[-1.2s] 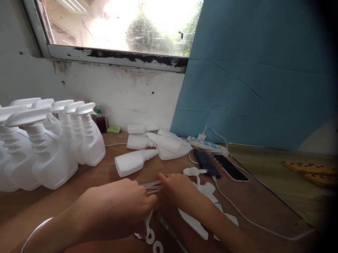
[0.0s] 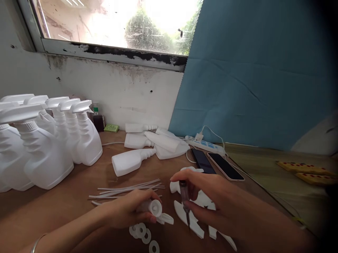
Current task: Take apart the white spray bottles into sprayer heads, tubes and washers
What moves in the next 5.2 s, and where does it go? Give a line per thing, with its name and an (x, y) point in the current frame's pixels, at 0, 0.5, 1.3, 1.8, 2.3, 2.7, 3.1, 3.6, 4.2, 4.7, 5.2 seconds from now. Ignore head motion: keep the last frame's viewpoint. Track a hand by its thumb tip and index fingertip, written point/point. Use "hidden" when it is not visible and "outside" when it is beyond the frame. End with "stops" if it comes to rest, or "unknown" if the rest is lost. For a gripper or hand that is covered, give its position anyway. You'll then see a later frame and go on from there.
white trigger sprayer head: (156, 209) (154, 208) (152, 214) stops
clear-handled screwdriver: (185, 199) (171, 203) (168, 209) (165, 213) (161, 212) (169, 207) (168, 210) stops
left hand: (155, 220)/(160, 207) (156, 217)/(157, 201) (155, 222)/(157, 211) (155, 220)/(158, 213) (155, 221)/(156, 213) (155, 220)/(155, 214) (156, 223)/(155, 216) (155, 221)/(157, 214) stops
right hand: (190, 199)/(176, 191) (176, 206)/(173, 210) (174, 208)/(169, 216) (167, 209)/(168, 218) (170, 213)/(170, 226) (175, 206)/(174, 217) (172, 208)/(173, 220) (174, 210)/(176, 227) (174, 209)/(176, 223) (175, 208)/(176, 222) (175, 211)/(176, 223)

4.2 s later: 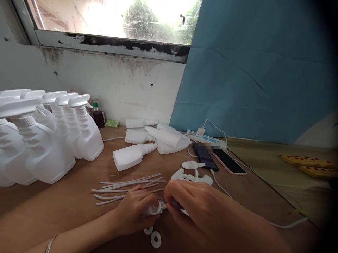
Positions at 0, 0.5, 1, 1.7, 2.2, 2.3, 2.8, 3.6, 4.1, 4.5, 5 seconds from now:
right hand: (176, 202)/(178, 216) (177, 201)/(178, 214) (177, 204)/(178, 216) (176, 200)/(174, 210) (173, 196)/(174, 205) (173, 196)/(173, 205) (173, 199)/(175, 210) (174, 202)/(176, 213) (174, 198)/(175, 210) stops

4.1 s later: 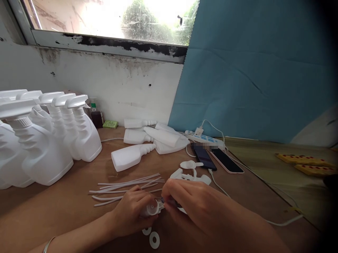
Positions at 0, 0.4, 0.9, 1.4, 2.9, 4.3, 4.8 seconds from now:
clear-handled screwdriver: (169, 202) (169, 201) (170, 201) (172, 198) (173, 190) hidden hidden
right hand: (172, 198)/(173, 210) (173, 198)/(176, 209) (174, 200)/(175, 209) (175, 197)/(176, 205) (177, 192)/(175, 194) (54, 198)/(60, 206) unknown

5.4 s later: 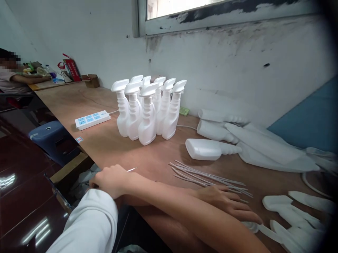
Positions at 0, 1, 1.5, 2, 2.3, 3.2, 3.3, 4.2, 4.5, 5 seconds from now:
white trigger sprayer head: (252, 226) (248, 221) (244, 211) (241, 209) stops
clear-handled screwdriver: (112, 177) (191, 186) (330, 200) (317, 223) (313, 231) (306, 234) (307, 236) (297, 230) (290, 227) (293, 226)
left hand: (244, 220)/(258, 221) (245, 226)/(249, 216) (246, 219)/(249, 209) (245, 219)/(251, 210) (247, 221)/(249, 206) (248, 221)/(246, 209) (247, 221)/(246, 209) (250, 222)/(245, 207) (252, 220)/(243, 207) (249, 216)/(245, 205)

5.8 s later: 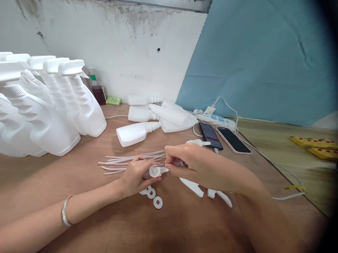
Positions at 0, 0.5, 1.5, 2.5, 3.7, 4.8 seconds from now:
clear-handled screwdriver: (175, 164) (177, 160) (174, 155) (171, 171) (163, 200) (184, 177)
left hand: (160, 179)/(160, 168) (160, 179)/(163, 167) (159, 176)/(160, 164) (158, 172)/(157, 167) (158, 178)/(162, 168) (157, 177)/(164, 169)
right hand: (172, 165)/(178, 172) (175, 160)/(180, 165) (172, 156)/(178, 161) (172, 167)/(175, 174) (161, 203)/(161, 206) (176, 176)/(174, 173)

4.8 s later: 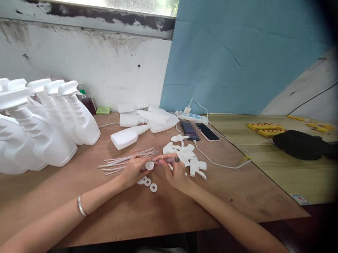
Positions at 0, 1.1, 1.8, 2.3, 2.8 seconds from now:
white trigger sprayer head: (150, 165) (148, 165) (130, 150) (144, 141) (170, 142)
clear-handled screwdriver: (167, 160) (165, 169) (160, 201) (168, 203) (161, 183)
left hand: (150, 168)/(154, 161) (151, 170)/(151, 161) (133, 154)/(134, 145) (150, 145)/(143, 140) (172, 146)/(165, 139)
right hand: (162, 161)/(161, 159) (153, 171)/(153, 170) (151, 183)/(148, 185) (151, 192)/(151, 190) (155, 174)/(152, 172)

